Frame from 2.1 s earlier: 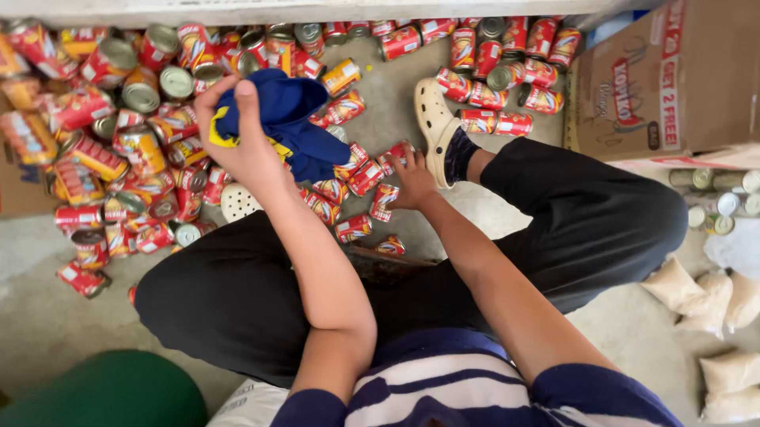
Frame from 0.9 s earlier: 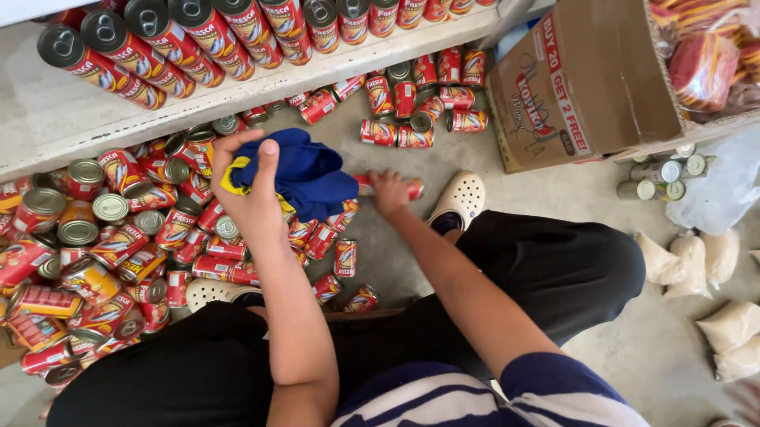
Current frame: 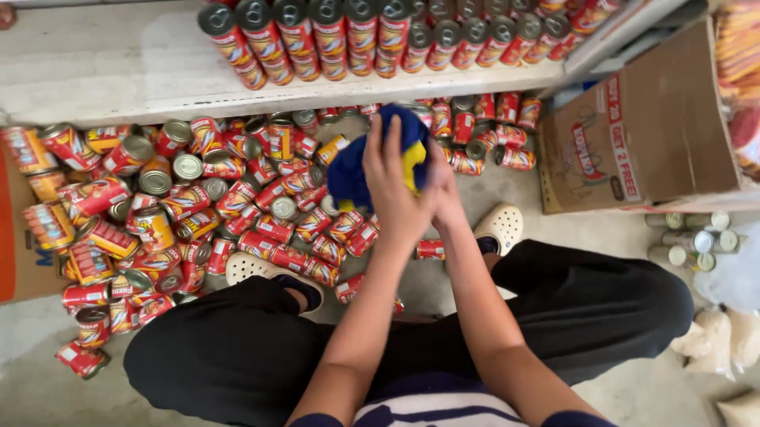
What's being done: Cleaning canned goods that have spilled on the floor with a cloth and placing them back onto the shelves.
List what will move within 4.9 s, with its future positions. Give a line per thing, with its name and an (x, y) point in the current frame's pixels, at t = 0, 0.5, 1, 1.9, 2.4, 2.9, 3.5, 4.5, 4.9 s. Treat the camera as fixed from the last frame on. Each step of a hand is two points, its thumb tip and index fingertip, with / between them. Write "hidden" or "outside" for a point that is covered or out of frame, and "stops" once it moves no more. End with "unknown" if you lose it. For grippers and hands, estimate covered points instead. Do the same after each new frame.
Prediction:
blue and yellow cloth: (374, 160) (396, 176) (377, 160) (364, 185) (415, 175) (419, 178) (370, 182) (384, 170) (411, 178)
red sardine can: (415, 170) (433, 135) (392, 178) (423, 172) (438, 177) (440, 179) (456, 158) (440, 171) (439, 176)
left hand: (442, 172)/(397, 120) (460, 167)/(398, 134) (402, 167)/(381, 145) (356, 142)/(342, 153) (429, 187)/(439, 162) (429, 189)/(428, 169) (365, 136)/(335, 145) (420, 173)/(413, 161) (420, 188)/(423, 164)
right hand: (414, 174)/(422, 137) (424, 190)/(442, 151) (408, 183)/(407, 176) (403, 188)/(430, 156) (424, 184)/(441, 156) (424, 187)/(436, 157) (469, 163)/(473, 147) (412, 194)/(435, 149) (422, 192)/(429, 150)

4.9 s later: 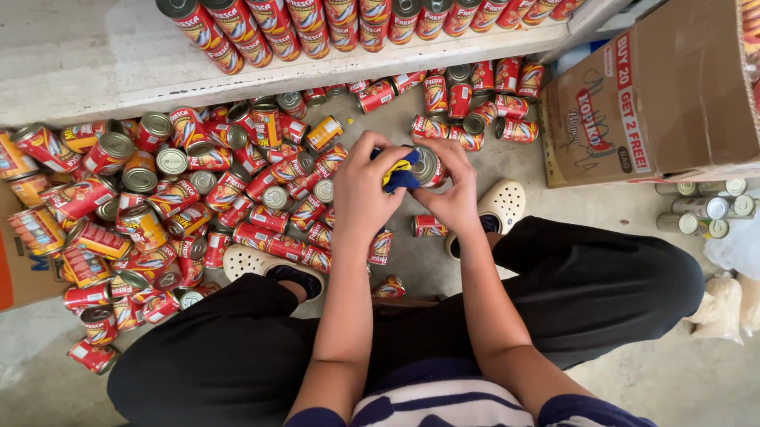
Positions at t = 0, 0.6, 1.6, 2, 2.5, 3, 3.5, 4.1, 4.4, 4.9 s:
blue and yellow cloth: (397, 172) (393, 178) (388, 185) (349, 176) (322, 224) (282, 211) (282, 216) (290, 217) (288, 216) (303, 231)
red sardine can: (427, 167) (427, 169) (409, 178) (447, 127) (439, 20) outside outside outside outside hidden
left hand: (407, 182)/(408, 157) (403, 190)/(402, 171) (400, 177)/(389, 152) (361, 162)/(347, 128) (308, 237)/(315, 195) (294, 247)/(300, 203) (295, 250)/(302, 204) (307, 251)/(310, 205) (306, 250)/(307, 204) (325, 262)/(329, 218)
right hand: (410, 185)/(415, 141) (416, 185)/(416, 143) (400, 195)/(396, 156) (432, 136)/(471, 101) (440, 53)/outside outside outside outside outside (376, 229)/(358, 213)

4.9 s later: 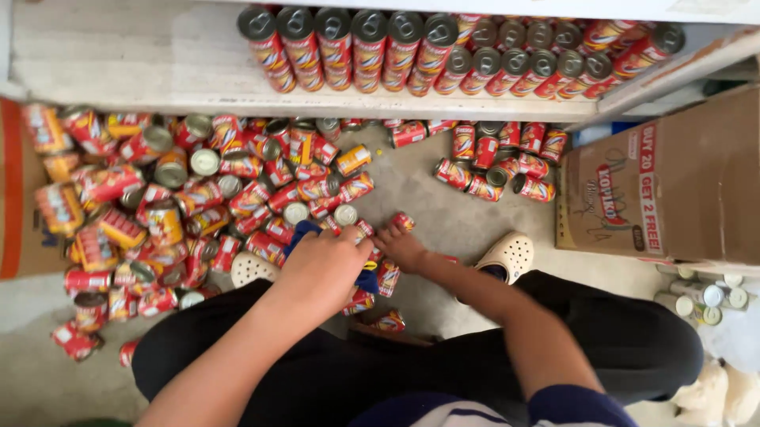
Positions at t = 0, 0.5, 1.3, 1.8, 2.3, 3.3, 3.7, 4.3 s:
blue and yellow cloth: (332, 253) (351, 256) (401, 184) (386, 187) (417, 182) (400, 188) (387, 192) (415, 189)
red sardine can: (398, 225) (409, 216) (454, 176) (426, 190) (446, 195) (427, 193) (430, 202) (432, 241)
left hand: (346, 288)/(360, 246) (349, 282)/(362, 246) (415, 181)/(373, 157) (404, 157)/(414, 134) (422, 166)/(434, 135) (417, 163)/(428, 161) (409, 171)/(418, 178) (438, 183)/(442, 202)
right hand: (388, 259)/(375, 240) (391, 237)/(388, 232) (493, 136)/(457, 121) (448, 157)/(430, 143) (478, 158)/(452, 157) (464, 186)/(455, 151) (479, 186)/(442, 161) (398, 260)/(432, 204)

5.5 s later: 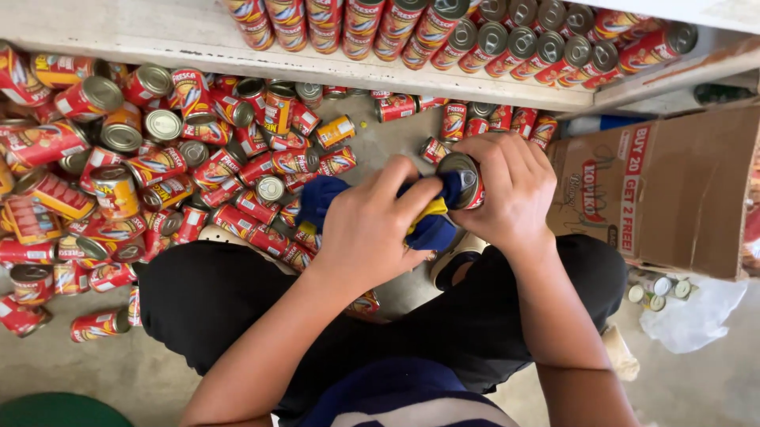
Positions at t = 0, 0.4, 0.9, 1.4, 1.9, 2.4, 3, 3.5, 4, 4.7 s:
blue and yellow cloth: (398, 211) (422, 219) (350, 204) (412, 206) (386, 211) (352, 179) (385, 216) (362, 177) (407, 198) (397, 211)
red sardine can: (463, 181) (444, 176) (444, 188) (446, 195) (450, 185) (446, 199) (440, 201) (448, 207) (458, 202) (461, 194)
left hand: (436, 219)/(440, 185) (444, 220)/(449, 196) (416, 225)/(425, 197) (409, 196)/(427, 174) (411, 206)/(422, 176) (417, 180)/(426, 177) (386, 218)/(399, 202) (409, 176)/(418, 187) (426, 190)/(422, 165) (430, 201)/(432, 188)
right hand: (442, 174)/(458, 146) (431, 176)/(439, 149) (435, 171)/(436, 154) (427, 176)/(432, 156) (427, 179)/(442, 154) (425, 178)/(427, 170) (432, 205)/(427, 168) (418, 219)/(430, 175) (430, 228)/(445, 185) (433, 209)/(474, 163)

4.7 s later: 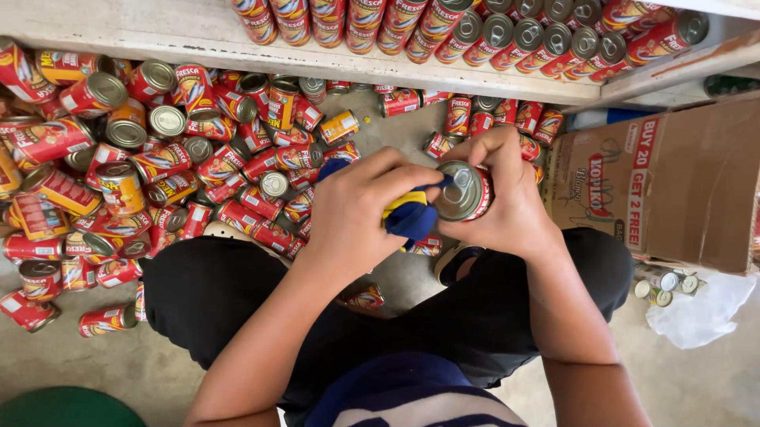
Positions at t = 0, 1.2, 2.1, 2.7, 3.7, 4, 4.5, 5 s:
blue and yellow cloth: (401, 208) (386, 200) (392, 201) (367, 174) (387, 195) (412, 199) (400, 197) (313, 224)
red sardine can: (465, 191) (457, 194) (455, 195) (458, 184) (477, 127) (468, 136) (450, 124) (435, 127)
left hand: (435, 197)/(437, 184) (396, 172)/(408, 166) (389, 179)/(400, 167) (437, 199)/(426, 216) (403, 177)/(405, 147) (419, 159)/(422, 153) (407, 212)/(424, 188) (367, 228)/(373, 228)
right hand: (437, 206)/(479, 159) (418, 216)/(426, 168) (426, 220)/(423, 168) (429, 205)/(437, 160) (524, 114)/(487, 94) (521, 119)/(467, 113) (491, 112)/(466, 109) (423, 147)/(469, 113)

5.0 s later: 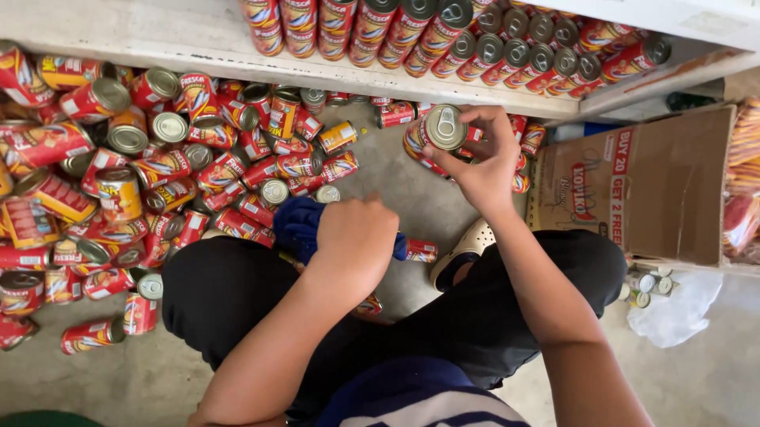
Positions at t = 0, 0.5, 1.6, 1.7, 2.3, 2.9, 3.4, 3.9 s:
red sardine can: (435, 133) (492, 61) (476, 41) (477, 40) (475, 36) stops
left hand: (373, 230)/(378, 231) (375, 236)/(373, 238) (368, 237)/(366, 239) (371, 236)/(369, 239) (366, 240)/(367, 237) (368, 237)/(368, 237) (368, 236)/(367, 240) (367, 243)/(366, 244)
right hand: (424, 152)/(466, 120) (489, 73)/(506, 59) (481, 56)/(486, 30) (483, 53)/(486, 25) (475, 51)/(487, 26) (477, 53)/(486, 25) (479, 61)/(483, 22) (474, 62)/(483, 19)

